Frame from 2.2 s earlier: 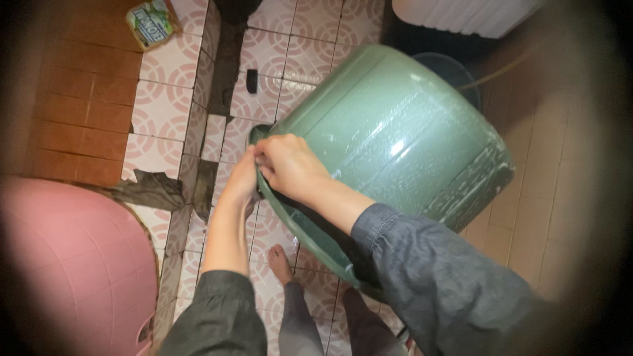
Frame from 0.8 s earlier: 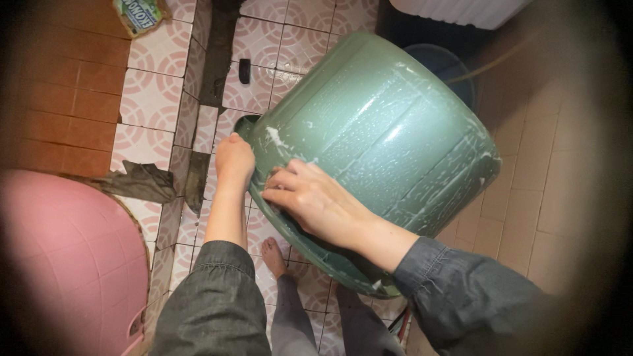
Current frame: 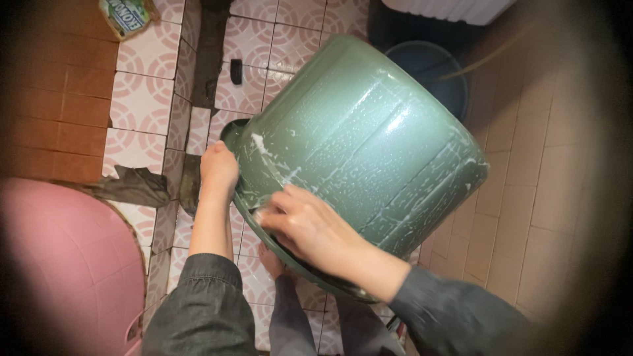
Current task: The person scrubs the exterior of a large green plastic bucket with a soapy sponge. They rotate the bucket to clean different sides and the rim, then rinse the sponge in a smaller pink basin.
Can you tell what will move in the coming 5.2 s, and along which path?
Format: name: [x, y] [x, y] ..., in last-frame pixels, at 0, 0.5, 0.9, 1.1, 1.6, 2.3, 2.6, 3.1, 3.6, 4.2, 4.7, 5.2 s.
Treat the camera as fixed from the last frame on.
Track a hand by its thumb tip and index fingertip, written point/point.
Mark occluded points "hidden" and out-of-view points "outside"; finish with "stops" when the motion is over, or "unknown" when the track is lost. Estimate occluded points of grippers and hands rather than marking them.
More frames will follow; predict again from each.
large green plastic bucket: [356, 163] [364, 168] [364, 166] [366, 166] [362, 153] [360, 170] [378, 168] [359, 185] [360, 167] [351, 154] [348, 166] [352, 172]
orange soapy sponge: [267, 216] [285, 188] [328, 156] [380, 94] [460, 78] [494, 187] [436, 186] [400, 152] [390, 155] [379, 156] [346, 185] [392, 172]
left hand: [219, 142]/[226, 150] [225, 146]/[232, 152] [229, 140]/[235, 152] [234, 136]/[237, 153] [276, 126]/[283, 130] [320, 227]/[313, 214] [335, 195]/[330, 185] [304, 212]/[312, 207] [315, 192]/[319, 187] [337, 184]/[339, 180] [294, 202]/[282, 193] [288, 206]/[276, 194]
right hand: [279, 236]/[265, 226] [300, 205]/[272, 193] [317, 186]/[304, 142] [356, 119]/[351, 90] [438, 80]/[462, 87] [486, 186]/[487, 171] [427, 202]/[439, 177] [400, 170]/[405, 128] [379, 175]/[389, 129] [364, 179]/[370, 133] [347, 196]/[330, 164] [382, 190]/[363, 165]

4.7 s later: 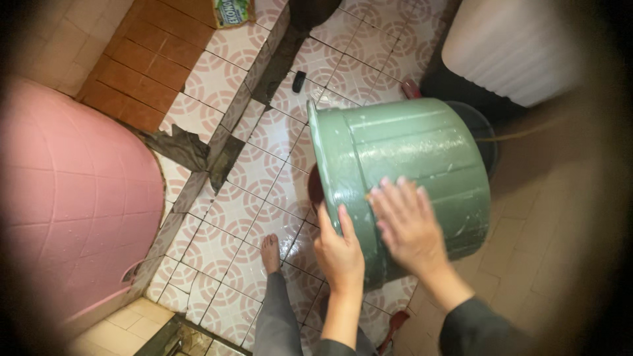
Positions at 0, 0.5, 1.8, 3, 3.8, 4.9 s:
orange soapy sponge: [390, 205] [432, 207] [374, 218] [330, 151] [324, 147] [344, 254]
left hand: [342, 206]/[331, 194] [335, 208]/[324, 194] [331, 213]/[327, 208] [316, 227]/[309, 211] [318, 226]/[311, 210] [318, 218]/[313, 204]
right hand: [387, 215]/[382, 183] [417, 219]/[409, 192] [369, 242]/[361, 210] [327, 168]/[320, 161] [327, 171]/[316, 162] [363, 268]/[333, 258]

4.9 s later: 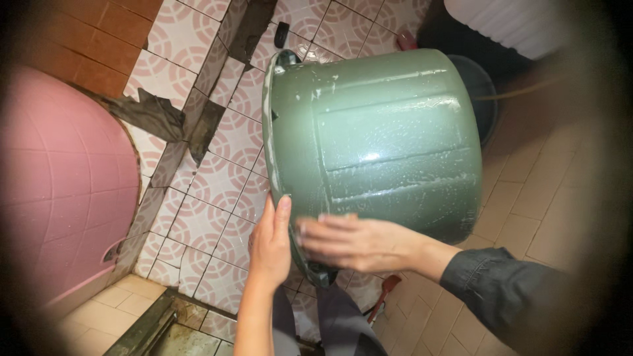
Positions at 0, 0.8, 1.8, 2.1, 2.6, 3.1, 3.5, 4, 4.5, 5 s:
orange soapy sponge: [315, 234] [340, 151] [345, 112] [342, 192] [340, 205] [344, 212] [347, 118] [358, 126] [373, 140] [392, 166]
left hand: [283, 197]/[281, 179] [302, 198]/[270, 192] [305, 191]/[283, 195] [304, 190]/[288, 197] [303, 190]/[289, 198] [301, 192]/[292, 199] [303, 190]/[293, 195] [301, 187]/[292, 193] [304, 186]/[296, 190] [304, 185]/[298, 190]
right hand: [335, 249]/[301, 241] [339, 184]/[322, 154] [329, 134]/[324, 101] [329, 213]/[326, 172] [321, 229]/[323, 190] [326, 238]/[329, 200] [327, 152]/[332, 112] [338, 163]/[342, 124] [350, 172]/[361, 134] [362, 197]/[381, 158]

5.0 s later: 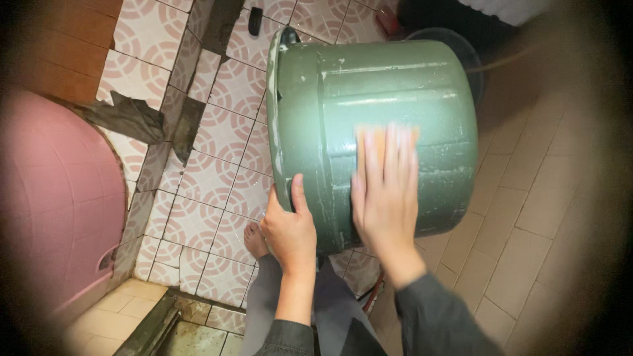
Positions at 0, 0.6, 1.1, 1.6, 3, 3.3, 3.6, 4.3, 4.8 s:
large green plastic bucket: [372, 141] [376, 142] [381, 144] [378, 144] [383, 146] [370, 140] [370, 142] [378, 140] [399, 140]
orange soapy sponge: [386, 147] [412, 107] [457, 179] [444, 185] [374, 155] [469, 144] [366, 147] [465, 114] [461, 115]
left hand: [297, 176]/[291, 181] [302, 176]/[297, 182] [305, 177]/[297, 178] [303, 179]/[296, 182] [312, 182]/[305, 185] [295, 177]/[289, 185] [296, 177]/[293, 185] [307, 180]/[302, 181] [331, 207]/[324, 214]
right hand: [358, 182]/[375, 141] [377, 139]/[397, 95] [417, 205]/[444, 173] [414, 198]/[415, 161] [354, 180]/[363, 140] [450, 149]/[477, 111] [347, 178]/[346, 139] [429, 118]/[451, 86] [420, 113]/[439, 76]

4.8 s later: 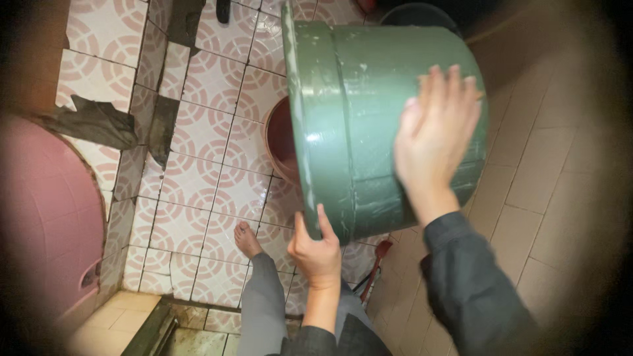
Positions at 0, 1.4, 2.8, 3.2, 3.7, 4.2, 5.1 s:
large green plastic bucket: [384, 131] [380, 142] [369, 139] [373, 139] [367, 145] [368, 145] [372, 142]
orange soapy sponge: [447, 99] [431, 126] [362, 137] [364, 140] [406, 138] [414, 167] [361, 132]
left hand: [318, 206]/[312, 214] [321, 210]/[317, 216] [364, 175]/[370, 136] [263, 117]/[320, 132] [311, 98]/[290, 86] [300, 101]/[283, 87] [307, 101]/[294, 91]
right hand: [403, 100]/[421, 57] [402, 140]/[417, 104] [337, 165]/[342, 117] [340, 164]/[345, 118] [383, 162]/[385, 122] [387, 179]/[395, 142] [341, 158]/[347, 119]

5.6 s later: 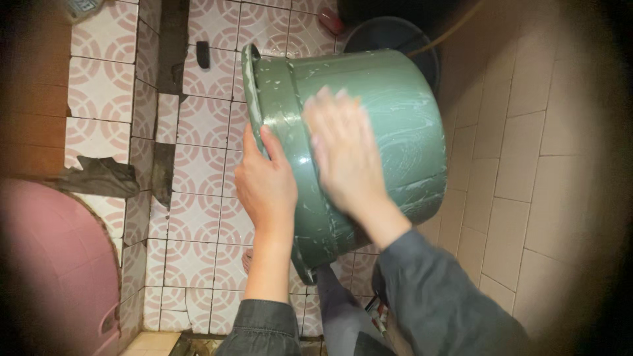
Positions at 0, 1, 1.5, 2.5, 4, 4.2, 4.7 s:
large green plastic bucket: [344, 156] [350, 150] [349, 147] [345, 140] [348, 141] stops
orange soapy sponge: [331, 117] [294, 116] [283, 106] [286, 106] [307, 159] [279, 85] [291, 93]
left hand: [265, 129]/[258, 118] [267, 134]/[257, 123] [268, 135]/[262, 122] [265, 134]/[259, 120] [269, 135]/[263, 127] [271, 136]/[264, 127] [276, 139]/[247, 110]
right hand: [323, 142]/[318, 108] [291, 127]/[278, 104] [273, 123]/[261, 97] [283, 131]/[269, 97] [305, 182]/[297, 153] [282, 86]/[270, 61] [289, 101]/[279, 69]

